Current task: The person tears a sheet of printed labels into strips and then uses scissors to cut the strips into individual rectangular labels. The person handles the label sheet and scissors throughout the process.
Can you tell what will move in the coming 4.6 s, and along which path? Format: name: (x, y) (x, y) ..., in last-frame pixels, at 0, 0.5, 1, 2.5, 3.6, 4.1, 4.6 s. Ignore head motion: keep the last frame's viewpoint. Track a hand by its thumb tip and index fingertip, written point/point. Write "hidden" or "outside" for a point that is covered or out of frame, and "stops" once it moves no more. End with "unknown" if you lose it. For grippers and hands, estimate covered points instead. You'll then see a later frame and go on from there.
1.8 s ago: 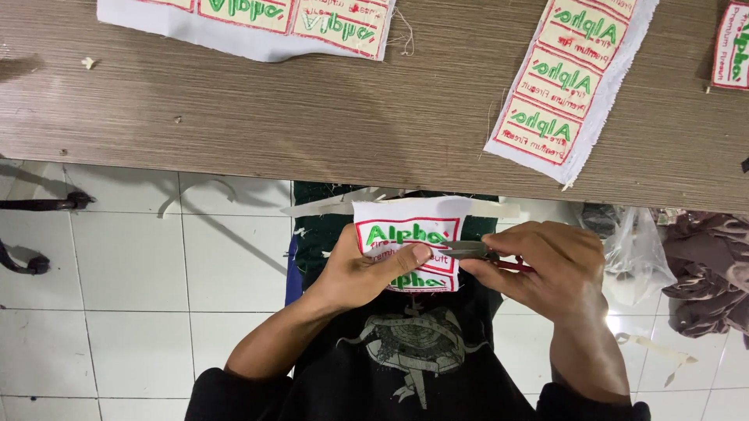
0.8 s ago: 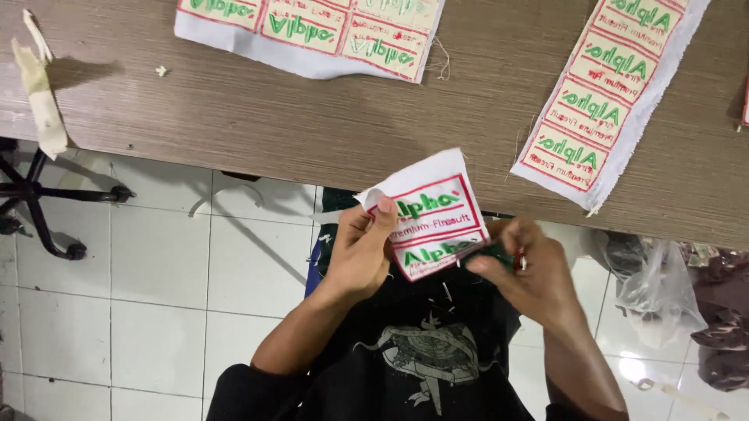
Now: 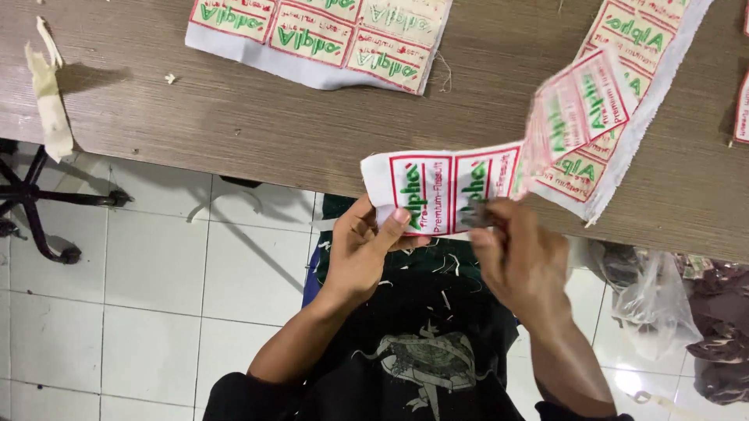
white fabric strip of red and green Alpha labels: (521, 167) (496, 152) (485, 159) (471, 155) (479, 144) (452, 208) (417, 237)
red-handled thread snips: (486, 218) (467, 221) (459, 230) (482, 192) (485, 172) (472, 261) (455, 280)
left hand: (407, 205)/(407, 191) (417, 218)/(412, 200) (417, 221)/(413, 209) (350, 194)/(380, 203) (399, 223)/(395, 206) (366, 209)/(374, 186) (361, 210)/(377, 188)
right hand: (478, 235)/(494, 214) (444, 223)/(466, 208) (440, 227)/(460, 214) (466, 200)/(474, 171) (493, 176)/(480, 155) (471, 247)/(477, 232) (438, 290)/(458, 264)

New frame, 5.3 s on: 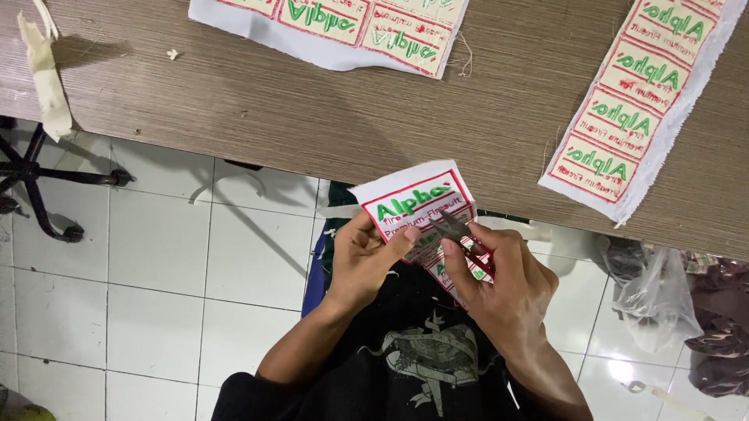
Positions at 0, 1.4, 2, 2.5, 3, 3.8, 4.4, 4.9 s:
red-handled thread snips: (467, 241) (470, 242) (464, 246) (458, 252) (487, 228) (470, 247) (466, 250) (482, 237)
left hand: (416, 229)/(412, 212) (424, 225)/(420, 217) (430, 239)/(418, 221) (418, 240)/(406, 223) (433, 255)/(422, 227) (435, 244)/(432, 218) (435, 244)/(422, 212) (430, 238)/(419, 208)
right hand: (445, 244)/(475, 233) (455, 248)/(476, 237) (447, 242)/(467, 236) (442, 249)/(460, 242) (456, 229)/(472, 224) (453, 254)/(479, 245) (450, 251)/(470, 247) (470, 242)/(489, 238)

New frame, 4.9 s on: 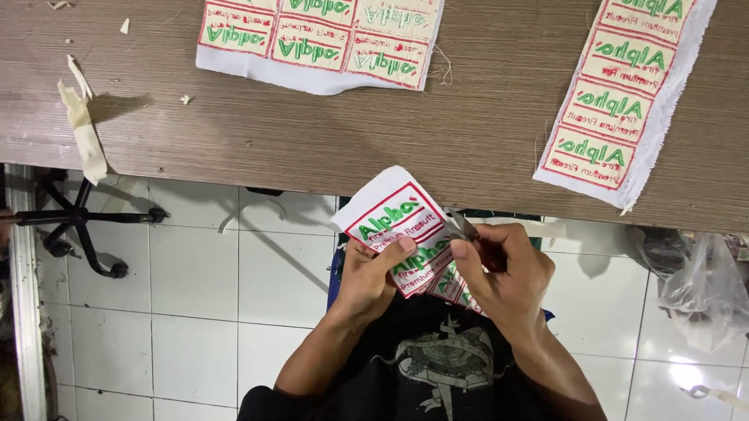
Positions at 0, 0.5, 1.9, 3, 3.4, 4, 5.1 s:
white fabric strip of red and green Alpha labels: (415, 255) (416, 253) (445, 227) (447, 231) (464, 218) (462, 242) (460, 241)
red-handled thread snips: (470, 235) (471, 245) (507, 219) (502, 238) (525, 219) (488, 247) (489, 240)
left hand: (419, 240)/(407, 213) (421, 246)/(406, 217) (429, 257)/(429, 233) (403, 234)/(368, 168) (405, 257)/(407, 194) (436, 248)/(448, 233) (433, 260)/(442, 225)
right hand: (459, 241)/(478, 236) (448, 247)/(478, 235) (484, 202)/(490, 211) (460, 229)/(477, 238) (482, 200)/(485, 215) (468, 251)/(491, 239) (472, 239)/(492, 227)

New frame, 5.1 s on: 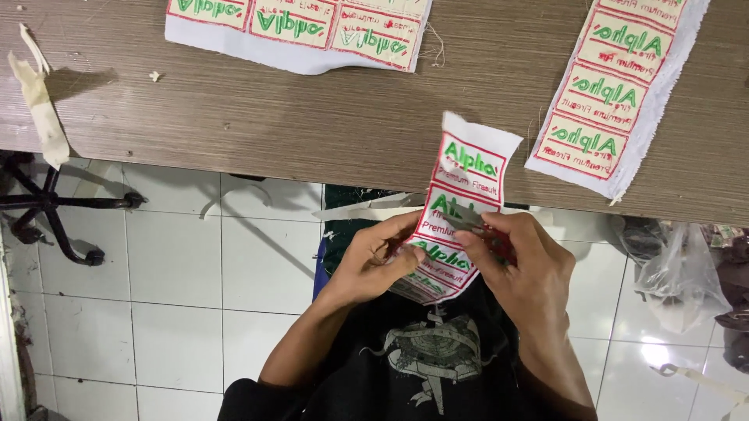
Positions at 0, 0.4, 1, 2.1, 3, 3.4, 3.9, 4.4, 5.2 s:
white fabric strip of red and green Alpha labels: (451, 232) (444, 235) (439, 238) (433, 234) (436, 233) (426, 241) (428, 274) (429, 282) (426, 286)
red-handled thread snips: (481, 232) (468, 239) (468, 241) hidden (453, 243) (455, 258) (471, 245) (464, 251) (463, 251)
left hand: (423, 252)/(432, 215) (415, 225)/(426, 225) (419, 225)/(431, 220) (398, 219)/(402, 210) (412, 233)/(407, 192) (428, 252)/(437, 227) (429, 260)/(438, 238) (430, 256)/(437, 254) (431, 250)/(430, 269)
right hand: (464, 230)/(484, 218) (446, 236)/(469, 226) (455, 234)/(470, 228) (449, 233)/(458, 236) (439, 244)/(463, 235) (419, 281)/(446, 237) (487, 255)/(465, 259) (458, 261)/(469, 252) (464, 257)/(471, 245)

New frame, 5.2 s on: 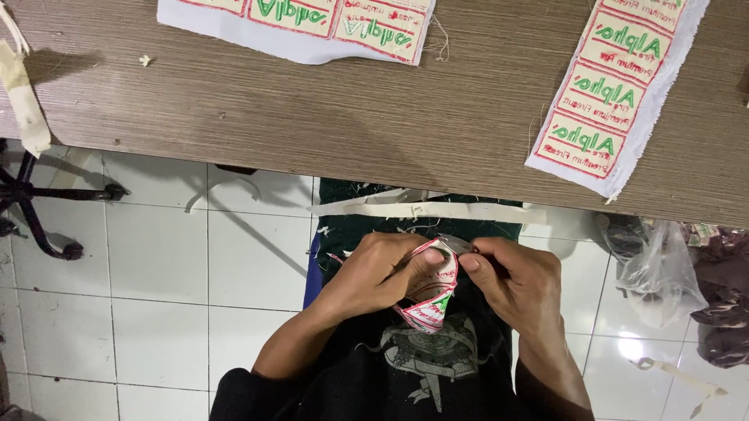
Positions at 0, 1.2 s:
white fabric strip of red and green Alpha labels: (432, 284) (462, 227)
red-handled thread snips: (466, 249) (553, 243)
left hand: (438, 248)/(435, 267) (433, 259)/(434, 232)
right hand: (467, 255)/(474, 243) (483, 231)/(535, 243)

